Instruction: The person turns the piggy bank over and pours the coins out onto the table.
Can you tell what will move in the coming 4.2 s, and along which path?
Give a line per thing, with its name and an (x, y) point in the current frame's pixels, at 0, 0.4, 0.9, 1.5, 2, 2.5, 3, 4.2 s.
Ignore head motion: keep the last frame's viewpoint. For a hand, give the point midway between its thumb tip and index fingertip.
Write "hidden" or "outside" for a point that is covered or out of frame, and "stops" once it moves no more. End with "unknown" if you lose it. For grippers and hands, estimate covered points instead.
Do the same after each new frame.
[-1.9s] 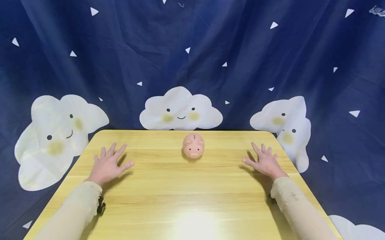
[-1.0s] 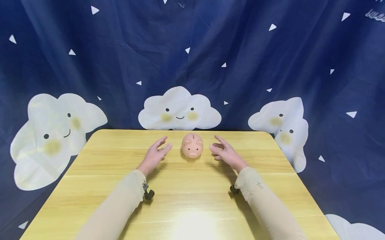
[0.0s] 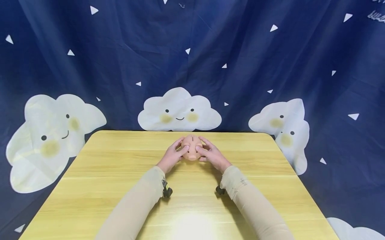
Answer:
pink piggy bank: (192, 148) (190, 150) (188, 151) (190, 153) (189, 151) (189, 152) (186, 150) (184, 152)
left hand: (185, 142) (183, 142) (181, 142) (187, 151) (187, 147) (187, 151) (183, 147) (180, 148)
right hand: (197, 142) (194, 143) (193, 143) (194, 144) (195, 142) (193, 144) (189, 149) (188, 149)

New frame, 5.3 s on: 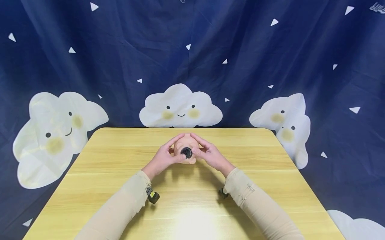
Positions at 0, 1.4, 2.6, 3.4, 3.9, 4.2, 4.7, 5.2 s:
round black stopper: (186, 153) (186, 147) (187, 149) (187, 148) (186, 147) (184, 145) (185, 147) (187, 149)
right hand: (190, 142) (188, 147) (189, 150) (189, 149) (189, 148) (190, 144) (185, 148) (187, 149)

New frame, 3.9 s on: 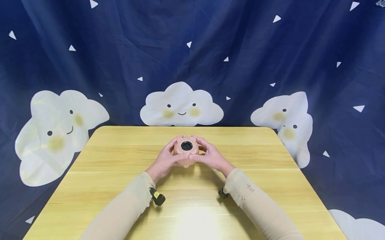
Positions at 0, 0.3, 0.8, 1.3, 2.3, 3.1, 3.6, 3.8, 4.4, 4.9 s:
round black stopper: (186, 146) (185, 144) (186, 146) (187, 148) (186, 150) (189, 152) (189, 152) (189, 152) (210, 144) (233, 148)
right hand: (190, 146) (191, 143) (186, 147) (187, 148) (187, 151) (189, 154) (191, 154) (190, 153) (209, 144) (233, 149)

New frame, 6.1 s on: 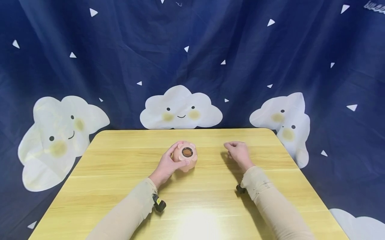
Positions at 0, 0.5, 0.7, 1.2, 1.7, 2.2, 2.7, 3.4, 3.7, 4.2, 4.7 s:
left hand: (184, 152) (184, 150) (183, 150) (184, 150) (180, 145) (180, 150) (180, 149) (182, 151) (183, 150) (180, 146) (181, 150)
right hand: (223, 145) (195, 148) (193, 147) (194, 148) (195, 148) (193, 150) (191, 152) (192, 149) (192, 149) (192, 151) (190, 152)

